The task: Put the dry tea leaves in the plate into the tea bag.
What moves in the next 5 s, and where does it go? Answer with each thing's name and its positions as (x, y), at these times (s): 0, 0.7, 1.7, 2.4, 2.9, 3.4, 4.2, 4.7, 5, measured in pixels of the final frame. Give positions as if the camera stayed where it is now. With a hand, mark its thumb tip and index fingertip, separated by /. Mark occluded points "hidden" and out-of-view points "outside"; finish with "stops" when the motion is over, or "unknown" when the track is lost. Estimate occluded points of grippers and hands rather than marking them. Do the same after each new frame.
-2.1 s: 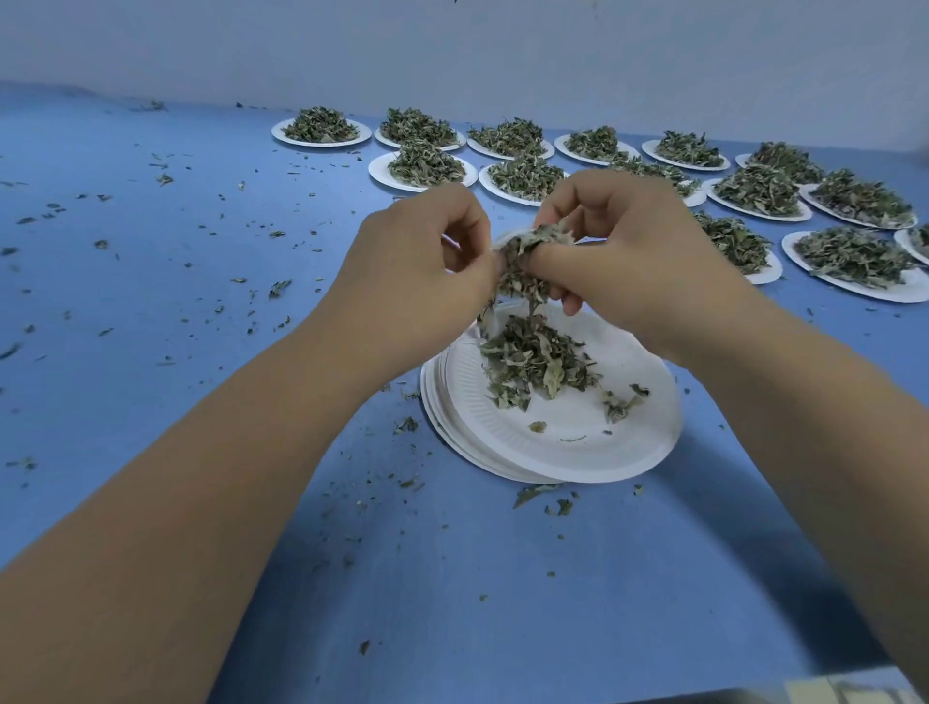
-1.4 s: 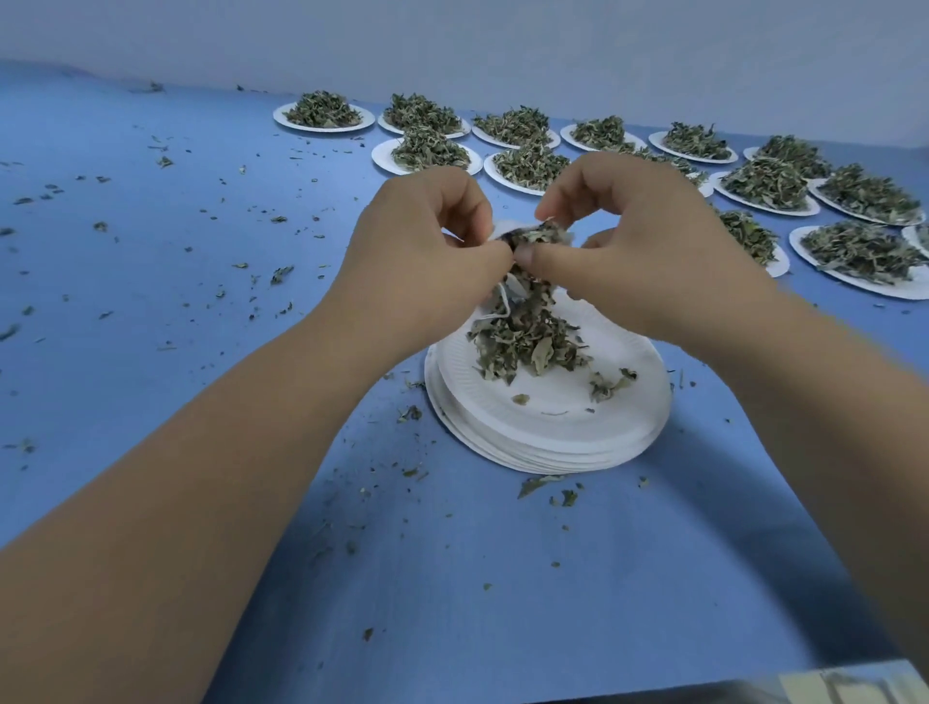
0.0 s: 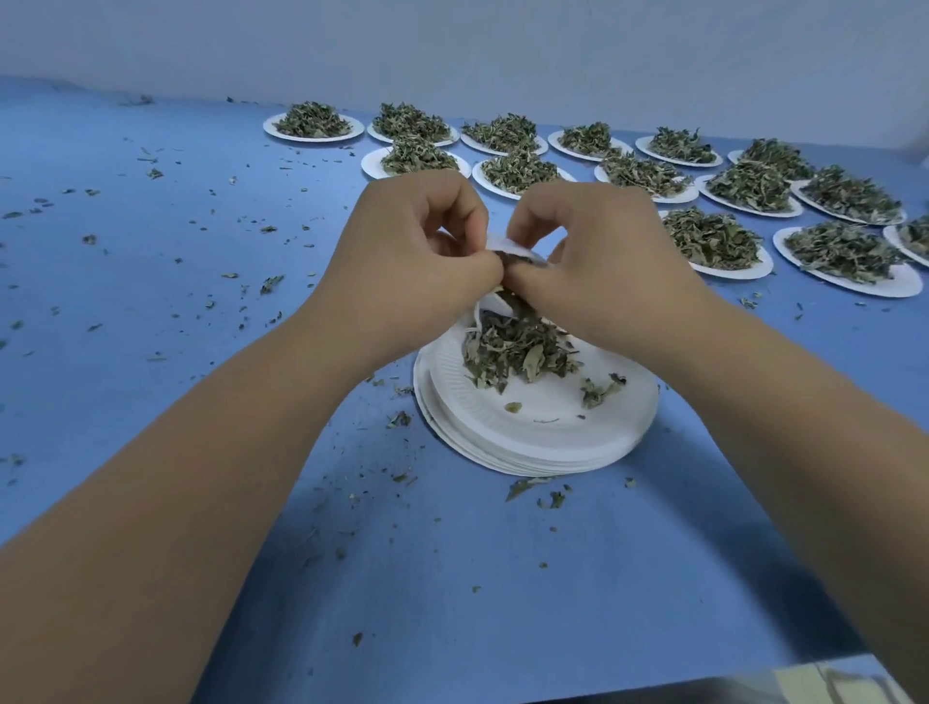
white drawstring tea bag: (508, 258) (499, 240) (416, 228) (456, 258) (461, 266) (463, 257) (455, 253) (473, 284) (477, 284)
bunch of dry tea leaves: (518, 350) (518, 350) (518, 350) (514, 345) (532, 243) (497, 242) hidden hidden hidden
left hand: (482, 266)/(474, 257) (488, 214)/(461, 168) (451, 260)/(416, 218) (445, 293)/(417, 277) (428, 293)/(420, 269) (441, 286)/(418, 269) (462, 273)/(428, 262) (494, 317)/(447, 296) (492, 316)/(447, 297)
right hand: (504, 255)/(508, 251) (491, 214)/(508, 200) (413, 145)/(445, 205) (478, 357)/(470, 334) (509, 252)/(498, 267) (510, 254)/(489, 234) (499, 225)/(511, 171) (569, 407)/(528, 364) (570, 405)/(533, 352)

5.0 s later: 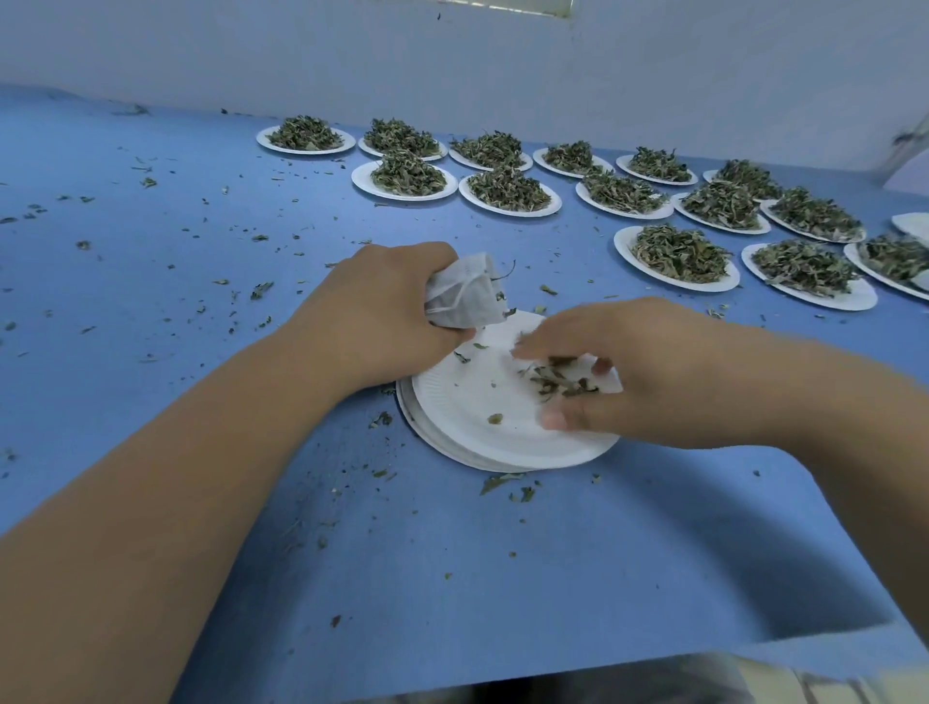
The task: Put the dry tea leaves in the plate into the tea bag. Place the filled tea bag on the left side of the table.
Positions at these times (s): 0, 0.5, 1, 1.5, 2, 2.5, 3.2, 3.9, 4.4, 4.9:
white drawstring tea bag: (462, 293) (458, 277) (433, 245) (77, 166) outside outside outside outside outside hidden
white paper plate: (305, 142) (305, 142) (305, 142) (305, 142) (305, 142) (305, 142) (308, 144) (306, 136) (430, 226) (517, 356)
bunch of dry tea leaves: (305, 134) (305, 134) (305, 134) (305, 134) (305, 134) (305, 134) (307, 136) (303, 127) (427, 216) (519, 346)
left hand: (472, 323)/(429, 305) (471, 307)/(437, 289) (443, 270)/(415, 260) (17, 97)/(13, 109) outside outside (256, 137)/(261, 131) (232, 112)/(239, 107) (316, 183)/(341, 175) (412, 318)/(430, 317)
right hand: (540, 406)/(508, 357) (497, 252)/(489, 243) (454, 189)/(432, 194) outside/(11, 112) outside (98, 131)/(94, 101) (359, 150)/(346, 142) (358, 126)/(346, 133) (502, 236)/(483, 234) (647, 419)/(602, 401)

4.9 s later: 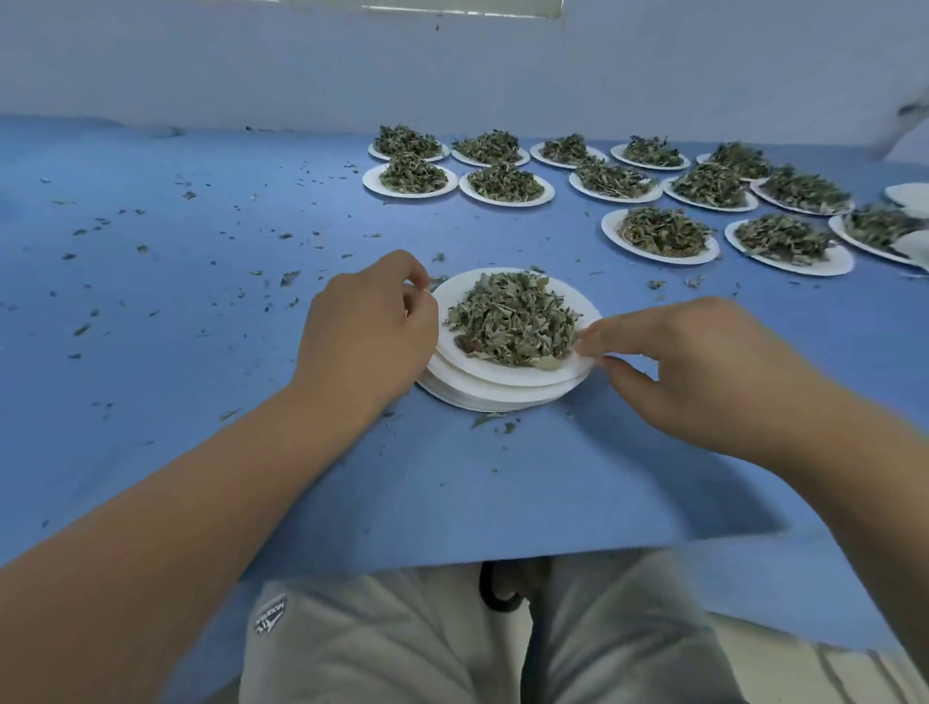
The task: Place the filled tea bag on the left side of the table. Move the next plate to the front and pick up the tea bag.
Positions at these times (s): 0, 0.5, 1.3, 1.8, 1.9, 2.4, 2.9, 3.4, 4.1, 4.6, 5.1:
white drawstring tea bag: hidden hidden outside outside outside outside outside (717, 132) (319, 151) (332, 207) (329, 182)
bunch of dry tea leaves: (511, 318) (463, 332) stops
left hand: (411, 288)/(427, 288) (642, 245)/(647, 241) (841, 314)/(839, 310) (843, 313)/(845, 305) (842, 312)/(846, 305) (841, 310)/(845, 304) (870, 248)/(836, 234) (695, 114)/(688, 126) (334, 181)/(332, 136) (305, 173)/(306, 145) (334, 181)/(323, 148)
right hand: (609, 363)/(572, 351) (651, 350)/(626, 325) (922, 280)/(922, 279) outside outside outside outside (782, 141)/(805, 113) (306, 167)/(328, 172) (357, 215)/(365, 221) (366, 225)/(343, 195)

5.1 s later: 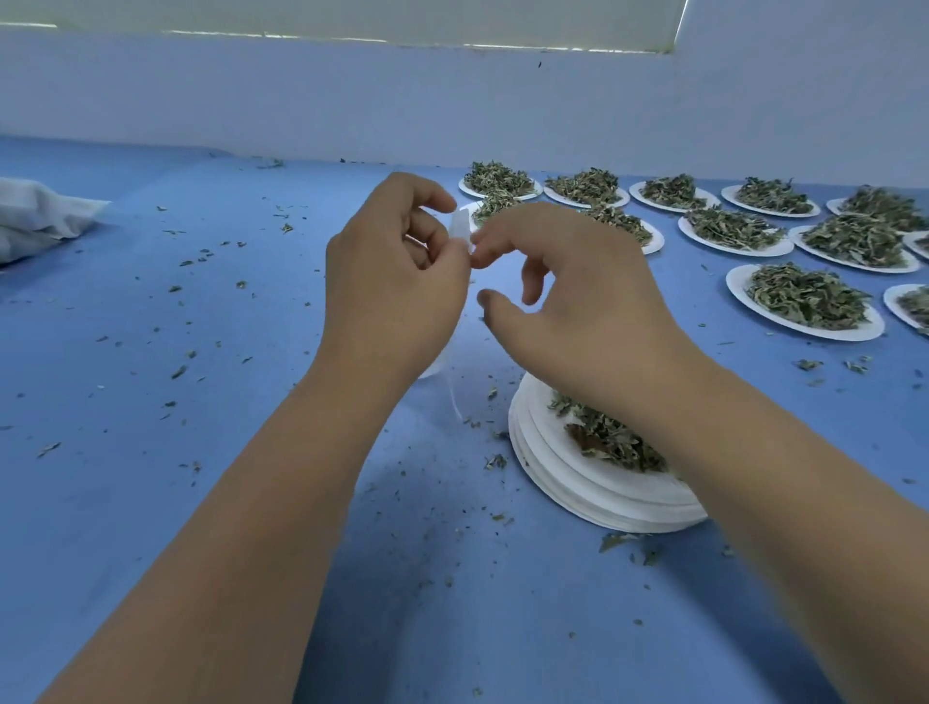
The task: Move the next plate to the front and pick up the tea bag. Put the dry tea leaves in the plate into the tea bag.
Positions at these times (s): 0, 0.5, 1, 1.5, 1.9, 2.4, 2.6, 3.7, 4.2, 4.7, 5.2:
white drawstring tea bag: (459, 247) (467, 310) (455, 295) (472, 301) (532, 344) (589, 353) (611, 357) (599, 376) (629, 369) (618, 307) (604, 309)
bunch of dry tea leaves: (610, 430) (610, 430) (610, 430) (610, 430) (646, 409) (699, 358) (704, 366) (683, 365) (695, 341) (683, 316) (650, 334)
left hand: (457, 240)/(451, 205) (441, 258)/(458, 223) (504, 385)/(494, 192) (481, 340)/(490, 273) (514, 373)/(535, 328) (564, 374)/(563, 345) (598, 370)/(587, 347) (572, 370)/(637, 309) (585, 359)/(721, 211) (610, 323)/(625, 236) (591, 303)/(590, 289)
right hand: (490, 292)/(470, 259) (459, 322)/(468, 334) (459, 326)/(485, 347) (563, 323)/(542, 298) (615, 415)/(585, 373) (625, 342)/(652, 308) (624, 356)/(638, 338) (629, 363)/(643, 329) (607, 331)/(629, 275) (621, 308)/(617, 274) (615, 312)/(602, 284)

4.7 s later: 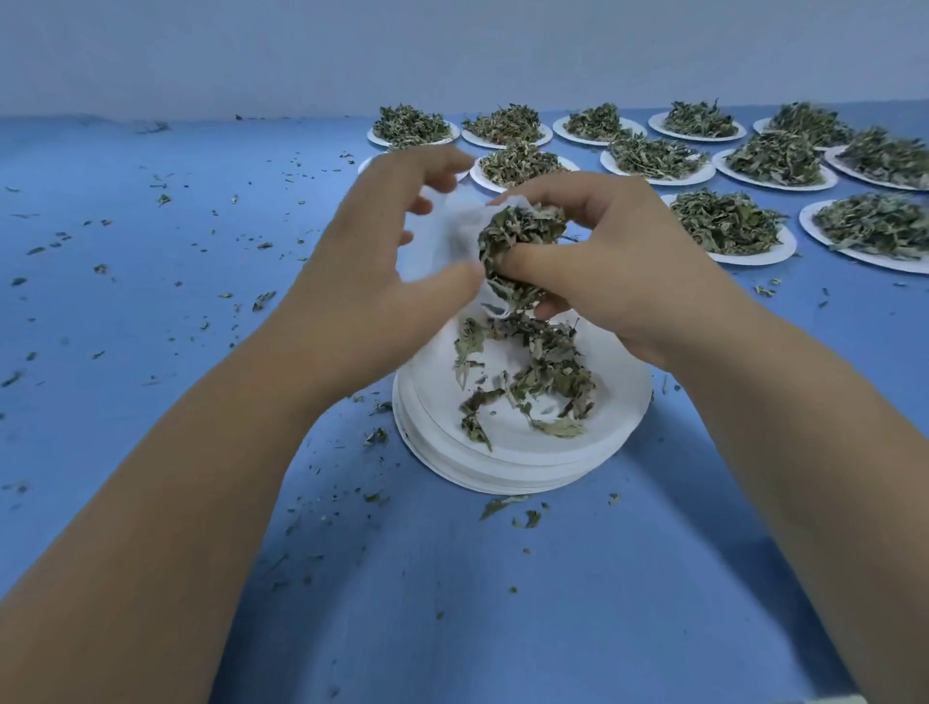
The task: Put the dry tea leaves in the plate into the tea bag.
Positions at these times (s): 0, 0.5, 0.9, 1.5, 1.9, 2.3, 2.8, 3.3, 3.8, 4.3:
white drawstring tea bag: (482, 250) (462, 253) (479, 229) (456, 234) (469, 239) (453, 242) (446, 262) (424, 258) (360, 209) (438, 260)
bunch of dry tea leaves: (517, 250) (479, 274) (499, 277) (458, 253) (470, 266) (449, 250) (431, 255) (413, 259) (339, 221) hidden
left hand: (473, 268)/(481, 164) (453, 248)/(452, 231) (478, 274)/(456, 238) (449, 232)/(438, 226) (456, 252)/(448, 225) (429, 233)/(427, 210) (448, 237)/(432, 198) (424, 238)/(426, 186) (410, 252)/(369, 169) (432, 298)/(405, 274)
right hand: (494, 251)/(483, 211) (484, 256)/(465, 224) (506, 249)/(517, 233) (459, 278)/(449, 230) (486, 246)/(487, 229) (430, 283)/(434, 216) (460, 242)/(473, 226) (436, 226)/(435, 215) (402, 164)/(414, 154) (447, 367)/(455, 345)

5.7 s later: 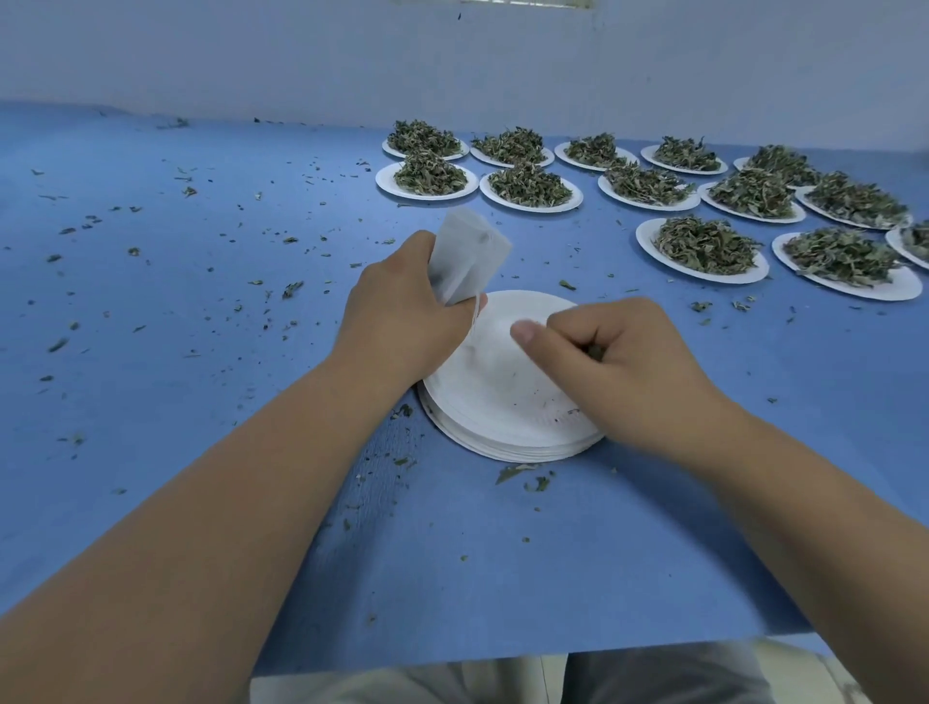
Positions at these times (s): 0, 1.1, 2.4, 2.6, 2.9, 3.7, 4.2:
white drawstring tea bag: (464, 258) (460, 246) (443, 234) (438, 243) (455, 259) (478, 220) (477, 239)
bunch of dry tea leaves: hidden (480, 217) (446, 212) (440, 221) (457, 241) (495, 209) (484, 227)
left hand: (482, 290)/(441, 271) (475, 264)/(441, 261) (469, 235)/(457, 204) (459, 253)/(463, 201) (471, 273)/(475, 161) (451, 220)/(456, 197) (455, 235)/(450, 220)
right hand: (518, 324)/(602, 370) (496, 164)/(470, 113) (489, 189)/(454, 169) (456, 234)/(447, 212) (461, 261)/(485, 210) (484, 228)/(490, 190) (475, 225)/(473, 227)

